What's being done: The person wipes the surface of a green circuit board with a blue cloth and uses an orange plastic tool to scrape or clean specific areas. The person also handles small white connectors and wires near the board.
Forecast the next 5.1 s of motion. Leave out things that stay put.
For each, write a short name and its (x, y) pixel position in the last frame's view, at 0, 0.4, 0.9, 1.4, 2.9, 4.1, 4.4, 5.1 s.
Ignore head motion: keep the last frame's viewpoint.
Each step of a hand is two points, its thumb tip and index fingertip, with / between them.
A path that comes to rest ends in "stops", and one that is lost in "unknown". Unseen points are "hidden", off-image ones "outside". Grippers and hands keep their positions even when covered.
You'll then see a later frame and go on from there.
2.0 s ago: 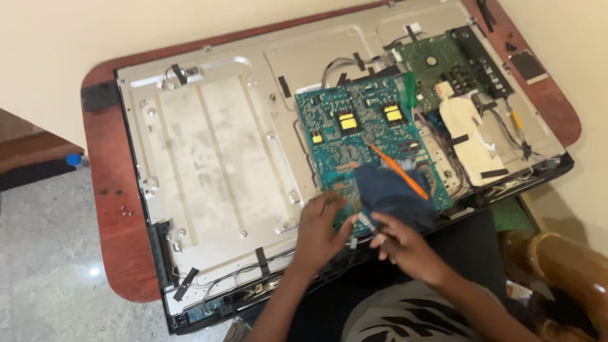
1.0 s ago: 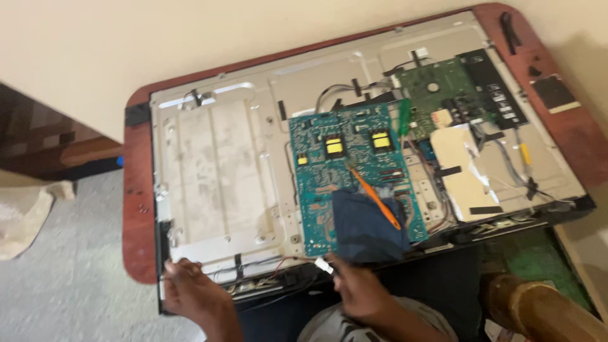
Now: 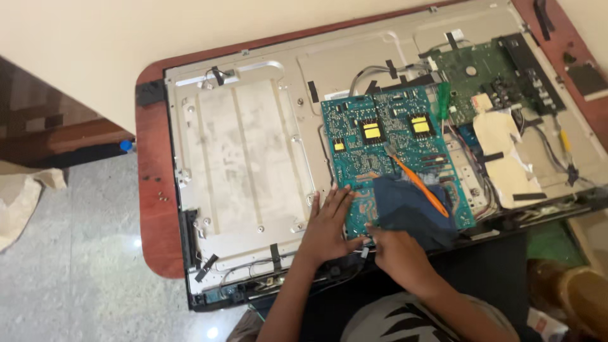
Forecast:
right hand: (378, 244)/(365, 222) (376, 253)/(366, 225) (396, 248)/(366, 226) (399, 234)/(369, 226) (376, 256)/(364, 226) (375, 262)/(363, 233) (369, 262)/(362, 228) (369, 255)/(363, 225)

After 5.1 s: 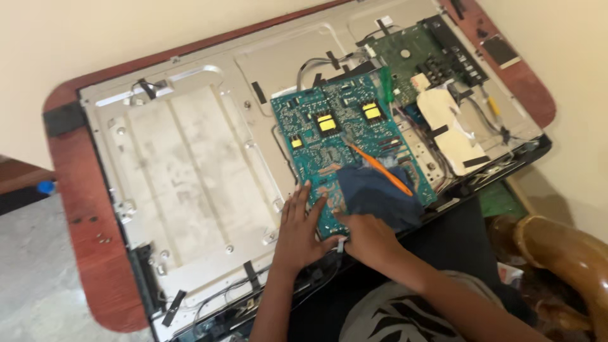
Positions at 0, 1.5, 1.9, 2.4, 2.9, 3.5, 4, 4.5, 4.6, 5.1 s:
orange toothbrush: (381, 169) (361, 227) (371, 221) (359, 229) (361, 217) (346, 234) (362, 227) (359, 237) (359, 238) (365, 220)
small red and black scraper tool: (343, 219) (309, 249) (309, 250) (308, 249) (314, 251) (296, 252) (292, 248) (309, 243) (309, 246) (303, 242)
left hand: (342, 240)/(324, 194) (321, 232)/(314, 221) (319, 230)/(313, 221) (318, 229)/(312, 220) (326, 231)/(319, 222) (312, 233)/(309, 224) (306, 230)/(307, 225) (322, 228)/(319, 220) (322, 227)/(319, 219) (317, 225)/(313, 219)
right hand: (351, 246)/(339, 217) (389, 241)/(365, 221) (390, 238)/(363, 215) (388, 247)/(365, 220) (381, 243)/(362, 217) (363, 244)/(349, 235) (390, 252)/(368, 235) (389, 263)/(365, 234) (387, 261)/(362, 236) (391, 246)/(368, 218)

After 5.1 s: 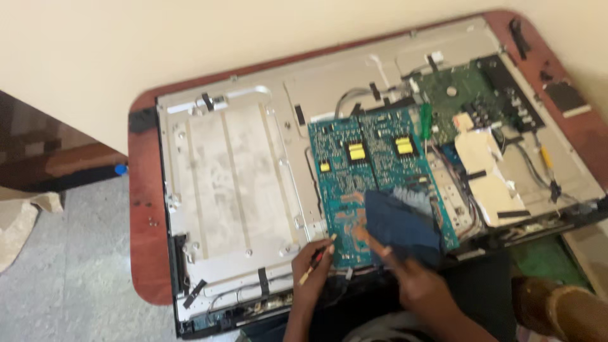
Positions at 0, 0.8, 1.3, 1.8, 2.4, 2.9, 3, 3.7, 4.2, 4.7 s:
orange toothbrush: (382, 252) (378, 248) (375, 245) (379, 241) (399, 192) (409, 196) (399, 209) (394, 214) (401, 223) (407, 221)
small red and black scraper tool: (316, 260) (312, 261) (310, 260) (308, 257) (309, 259) (308, 261) (309, 257) (316, 267) (324, 271) (355, 277)
left hand: (332, 247)/(330, 240) (328, 246)/(327, 237) (327, 245)/(325, 237) (325, 244)/(323, 236) (325, 245)/(325, 238) (324, 245)/(323, 239) (325, 246)/(322, 240) (330, 252)/(327, 246) (337, 262)/(333, 255) (363, 262)/(354, 265)
right hand: (404, 284)/(385, 251) (399, 282)/(380, 256) (397, 285)/(373, 256) (405, 279)/(385, 247) (410, 212)/(416, 204) (421, 228)/(421, 205) (413, 236)/(416, 212) (396, 213)/(401, 187) (436, 246)/(442, 226) (373, 274)/(371, 269)

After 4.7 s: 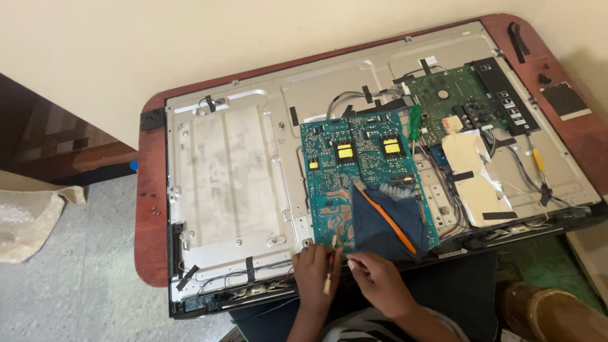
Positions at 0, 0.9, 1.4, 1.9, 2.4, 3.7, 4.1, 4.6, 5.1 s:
small red and black scraper tool: (331, 265) (347, 253) (348, 255) (352, 266) (367, 283) (361, 272) (351, 266) (348, 261) (347, 258)
left hand: (339, 251)/(331, 254) (337, 260)/(335, 249) (337, 249)/(330, 233) (323, 242)/(320, 233) (356, 266)/(355, 259) (317, 230)/(319, 239) (333, 253)/(317, 215) stops
right hand: (349, 263)/(350, 259) (358, 283)/(351, 252) (350, 285)/(353, 260) (354, 273)/(355, 262) (372, 294)/(368, 283) (348, 267)/(350, 260) (339, 258)/(342, 249) (337, 255)/(339, 249) (337, 252)/(339, 243)

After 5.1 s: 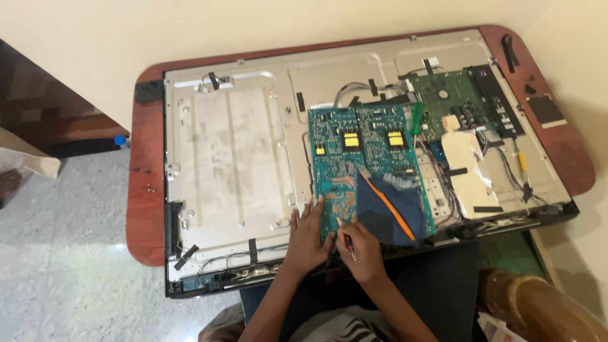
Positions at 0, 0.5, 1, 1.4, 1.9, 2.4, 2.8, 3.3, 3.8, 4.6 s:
left hand: (331, 235)/(319, 198) (336, 239)/(317, 198) (337, 236)/(316, 197) (335, 236)/(322, 204) (334, 237)/(321, 205) (311, 228)/(313, 203) (302, 222)/(294, 200) (298, 222)/(294, 202) (296, 217)/(298, 200) (292, 205)/(298, 196)
right hand: (338, 236)/(341, 227) (339, 238)/(342, 230) (339, 248)/(344, 235) (339, 237)/(345, 231) (341, 235)/(344, 228) (340, 237)/(344, 231) (340, 234)/(344, 229) (342, 235)/(344, 229) (342, 233)/(344, 226) (343, 229)/(346, 222)

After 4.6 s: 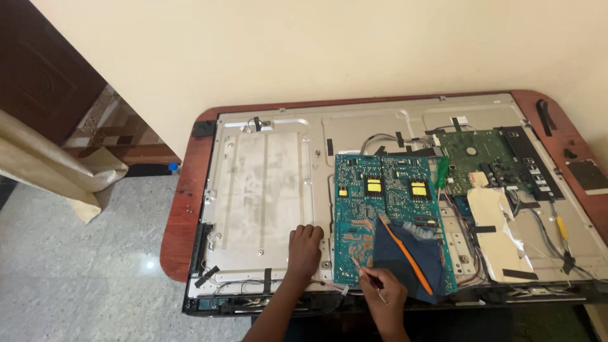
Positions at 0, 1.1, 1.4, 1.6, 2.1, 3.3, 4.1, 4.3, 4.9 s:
left hand: (313, 242)/(320, 235) (316, 238)/(321, 231) (315, 241)/(323, 233) (314, 243)/(323, 233) (314, 242)/(323, 224) (333, 240)/(326, 223) (347, 257)/(340, 230) stops

